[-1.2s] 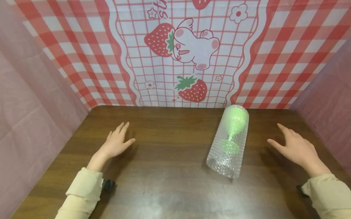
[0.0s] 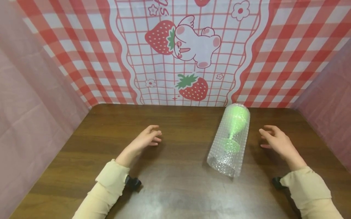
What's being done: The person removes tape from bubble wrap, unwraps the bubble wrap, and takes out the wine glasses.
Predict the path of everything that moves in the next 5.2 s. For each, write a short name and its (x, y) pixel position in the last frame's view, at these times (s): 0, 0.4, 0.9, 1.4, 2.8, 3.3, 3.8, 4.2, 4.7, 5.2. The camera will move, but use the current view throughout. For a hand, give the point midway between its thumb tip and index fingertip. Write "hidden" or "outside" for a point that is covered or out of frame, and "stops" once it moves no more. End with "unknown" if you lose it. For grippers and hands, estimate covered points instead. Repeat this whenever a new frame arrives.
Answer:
clear bubble wrap sheet: (229, 141) (229, 141) (229, 141) (229, 141) (229, 141) (229, 141) (228, 142) (225, 143) (223, 144) (220, 145)
green plastic wine glass: (235, 127) (235, 127) (235, 127) (235, 127) (235, 127) (234, 127) (232, 128) (229, 129) (225, 130) (222, 130)
left hand: (163, 129) (177, 134) (192, 135) (205, 140) (218, 145) (219, 147) (218, 145) (216, 146) (214, 146) (210, 146)
right hand: (264, 127) (256, 126) (253, 125) (250, 125) (248, 127) (247, 127) (245, 127) (242, 128) (239, 128) (235, 128)

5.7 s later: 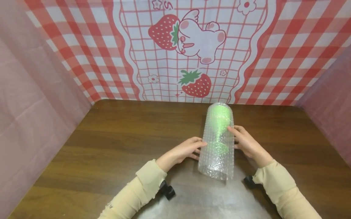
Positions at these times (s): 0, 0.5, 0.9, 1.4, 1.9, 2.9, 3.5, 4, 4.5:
clear bubble wrap sheet: (218, 142) (212, 142) (208, 143) (205, 142) (202, 141) (196, 138) (196, 139) (194, 141) (192, 142)
green plastic wine glass: (220, 127) (214, 127) (209, 127) (206, 127) (204, 126) (199, 123) (197, 124) (195, 125) (194, 127)
left hand: (208, 142) (203, 139) (199, 136) (197, 135) (195, 134) (190, 130) (189, 129) stops
right hand: (233, 126) (227, 126) (223, 125) (219, 126) (217, 125) (210, 122) (208, 123) (207, 125) (206, 126)

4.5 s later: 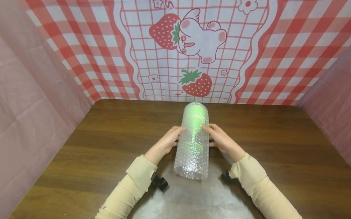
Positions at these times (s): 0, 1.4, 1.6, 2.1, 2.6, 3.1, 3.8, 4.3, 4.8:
clear bubble wrap sheet: (193, 142) (191, 145) (189, 145) (187, 145) stops
left hand: (188, 128) (188, 120) (192, 119) (192, 122) (193, 123) (191, 123) (189, 122) (186, 120) (184, 120)
right hand: (207, 126) (207, 127) (206, 128) (204, 128) (202, 129) (202, 129) (200, 132) stops

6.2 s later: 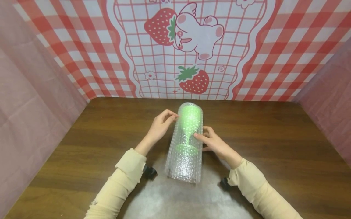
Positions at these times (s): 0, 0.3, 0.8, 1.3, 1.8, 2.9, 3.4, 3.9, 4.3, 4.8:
clear bubble wrap sheet: (186, 144) (186, 144) (186, 144) (185, 144) (187, 145) (194, 152) stops
green plastic wine glass: (189, 127) (188, 127) (189, 127) (190, 128) (190, 128) (193, 132) stops
left hand: (179, 116) (179, 116) (181, 119) (180, 116) (178, 116) (189, 120) (187, 119) (184, 117) (181, 121) (178, 121)
right hand: (201, 131) (200, 131) (202, 131) (202, 132) (205, 127) (199, 117) (199, 120) stops

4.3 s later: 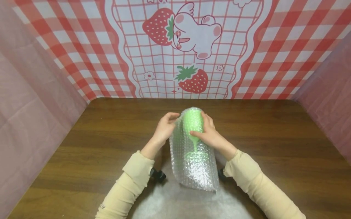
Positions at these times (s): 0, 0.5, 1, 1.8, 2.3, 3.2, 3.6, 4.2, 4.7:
clear bubble wrap sheet: (194, 151) (193, 151) (193, 151) (194, 155) (194, 159) stops
green plastic wine glass: (194, 132) (194, 132) (194, 133) (194, 134) (192, 139) stops
left hand: (180, 120) (178, 121) (180, 120) (182, 117) (183, 118) (174, 119) (170, 121) stops
right hand: (200, 121) (200, 121) (200, 121) (199, 124) (197, 129) (196, 132) (199, 132) (206, 133) (210, 133)

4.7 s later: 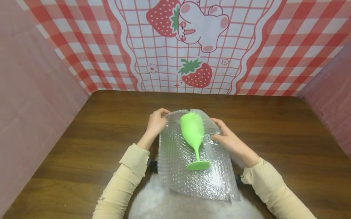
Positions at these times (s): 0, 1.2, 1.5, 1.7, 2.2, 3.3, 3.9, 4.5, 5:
left hand: (170, 116) (170, 115) (174, 113) (175, 111) (173, 110) (172, 109) (166, 108) (162, 110) (160, 111)
right hand: (213, 128) (221, 130) (222, 127) (221, 121) (225, 117) (229, 120) (229, 120) (232, 121) (236, 122)

